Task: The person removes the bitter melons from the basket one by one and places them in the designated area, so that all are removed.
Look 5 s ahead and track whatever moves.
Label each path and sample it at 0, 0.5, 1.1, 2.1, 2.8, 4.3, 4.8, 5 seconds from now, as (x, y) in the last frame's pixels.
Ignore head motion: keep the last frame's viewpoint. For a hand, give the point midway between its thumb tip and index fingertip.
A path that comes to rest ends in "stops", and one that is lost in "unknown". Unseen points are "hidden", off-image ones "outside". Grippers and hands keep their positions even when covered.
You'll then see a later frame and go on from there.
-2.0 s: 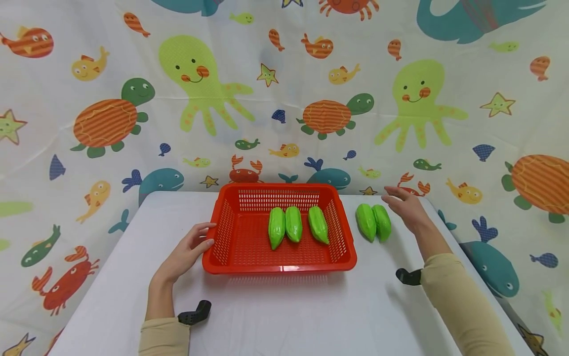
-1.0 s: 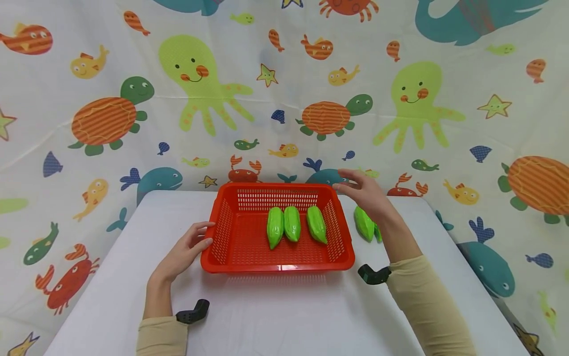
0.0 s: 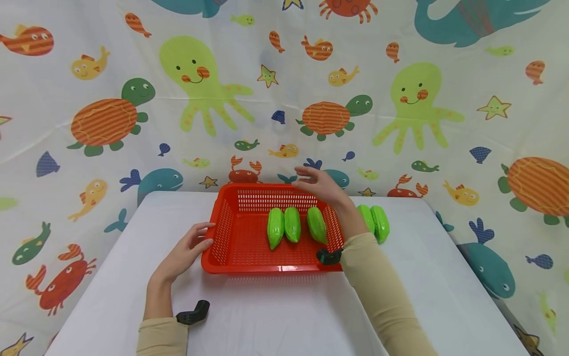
right hand: (289, 177) (280, 183) (274, 190) (267, 210) (261, 220) (254, 224) stops

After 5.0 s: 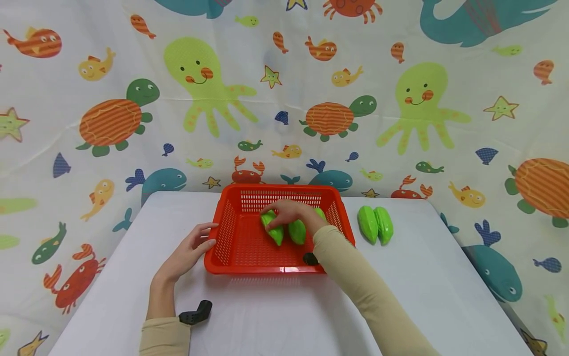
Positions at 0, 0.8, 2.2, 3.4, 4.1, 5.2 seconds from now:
green bitter melon: (273, 227) (280, 205) (353, 201) (409, 218) (400, 226) (399, 224)
right hand: (258, 222) (271, 197) (351, 192) (406, 208) (396, 218) (397, 212)

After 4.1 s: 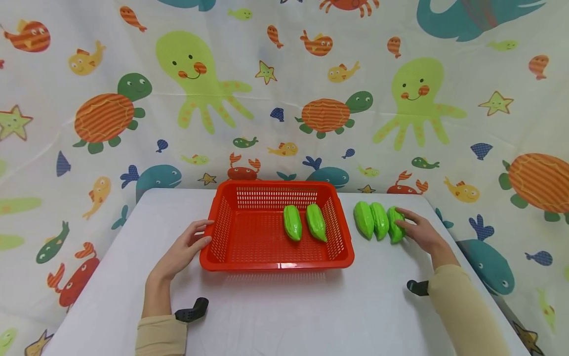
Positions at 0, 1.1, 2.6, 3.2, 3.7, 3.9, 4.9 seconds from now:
right hand: (391, 216) (392, 210) (385, 182) (362, 174) (344, 169) (330, 171) (303, 173)

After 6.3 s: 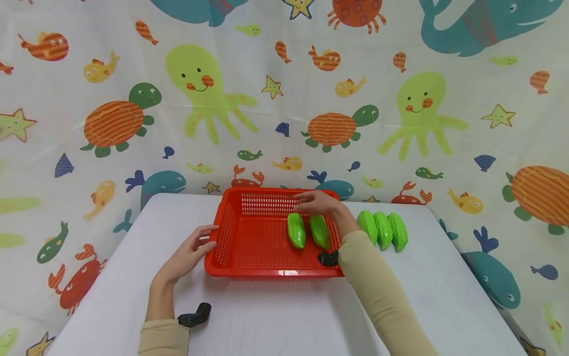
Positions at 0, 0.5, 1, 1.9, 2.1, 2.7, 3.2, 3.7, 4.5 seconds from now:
green bitter melon: (296, 230) (296, 230) (301, 237) (299, 237) (299, 237) (299, 237) (299, 237) (299, 235) (312, 224)
right hand: (289, 204) (289, 219) (286, 229) (284, 234) (284, 234) (285, 236) (285, 235) (285, 235) (299, 221)

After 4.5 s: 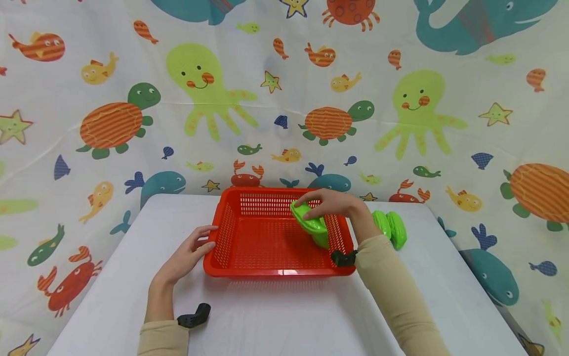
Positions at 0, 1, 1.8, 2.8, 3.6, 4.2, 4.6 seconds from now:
green bitter melon: (309, 218) (375, 237) (403, 259) (398, 266) stops
right hand: (294, 214) (360, 229) (391, 252) (384, 258) (383, 256) (383, 256) (387, 255)

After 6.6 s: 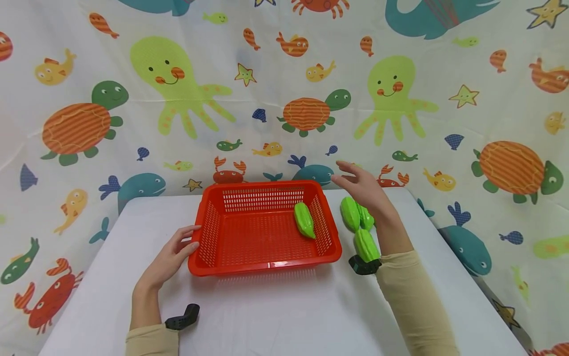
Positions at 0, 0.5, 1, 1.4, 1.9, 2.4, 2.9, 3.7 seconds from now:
right hand: (329, 170) (307, 168) (299, 176) (295, 184) (291, 194) (287, 201) (285, 209) (283, 216)

